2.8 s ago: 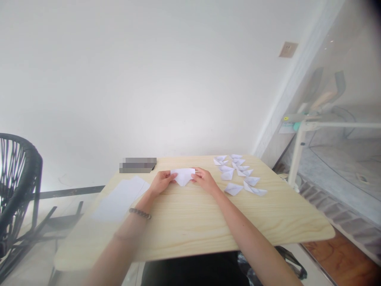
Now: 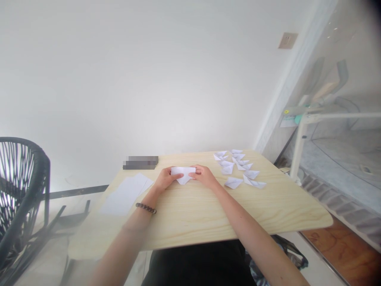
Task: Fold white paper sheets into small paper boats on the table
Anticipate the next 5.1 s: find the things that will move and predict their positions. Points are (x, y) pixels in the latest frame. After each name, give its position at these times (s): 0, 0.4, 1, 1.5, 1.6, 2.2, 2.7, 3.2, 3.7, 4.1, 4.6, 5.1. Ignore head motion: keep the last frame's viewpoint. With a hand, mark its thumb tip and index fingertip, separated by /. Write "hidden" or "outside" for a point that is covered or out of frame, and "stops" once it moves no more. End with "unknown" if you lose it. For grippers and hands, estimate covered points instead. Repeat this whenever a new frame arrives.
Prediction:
right hand: (190, 175)/(189, 169) (194, 173)/(189, 166) (193, 173)/(190, 166) (190, 175)/(188, 171) (190, 176)/(188, 171) (194, 171)/(190, 167) (193, 171)/(192, 173) (194, 168)/(193, 172) (191, 173)/(191, 175) (194, 169)/(193, 171) (195, 174)/(192, 173) (194, 173)/(194, 173)

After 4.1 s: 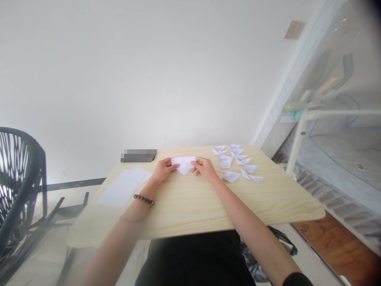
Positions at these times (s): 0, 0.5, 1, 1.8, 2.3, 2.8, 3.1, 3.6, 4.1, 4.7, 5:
left hand: (179, 165)/(179, 161) (178, 169)/(180, 167) (176, 169)/(177, 167) (177, 168)/(180, 168) (178, 167)/(177, 168) (178, 168)/(178, 168) (178, 168)/(185, 165) (178, 169)/(187, 171) (175, 170)/(179, 173) (179, 169)/(182, 168) (178, 167)/(181, 167)

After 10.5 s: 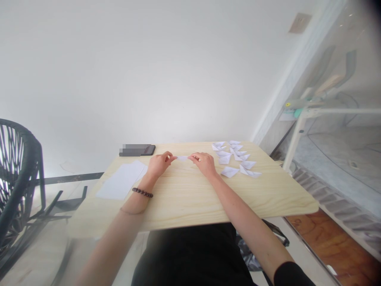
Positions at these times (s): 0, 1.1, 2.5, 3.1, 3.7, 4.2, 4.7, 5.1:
left hand: (176, 158)/(173, 158) (181, 166)/(180, 160) (179, 161)/(175, 162) (179, 159)/(179, 159) (179, 162)/(179, 161) (178, 160)/(180, 160) stops

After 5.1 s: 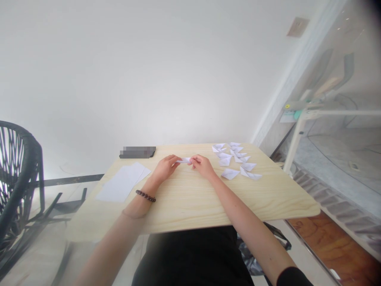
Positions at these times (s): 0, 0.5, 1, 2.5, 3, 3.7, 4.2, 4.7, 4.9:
partly folded white paper: (185, 160) (181, 159) (181, 160) (183, 160) (181, 162) (174, 171) stops
right hand: (192, 160)/(191, 161) (190, 161)/(186, 158) (188, 163)/(184, 157) (190, 161)/(187, 157) (186, 164)/(185, 163) (185, 166)/(182, 165) (184, 167)/(181, 165) (186, 165)/(185, 166) (185, 166)/(187, 172)

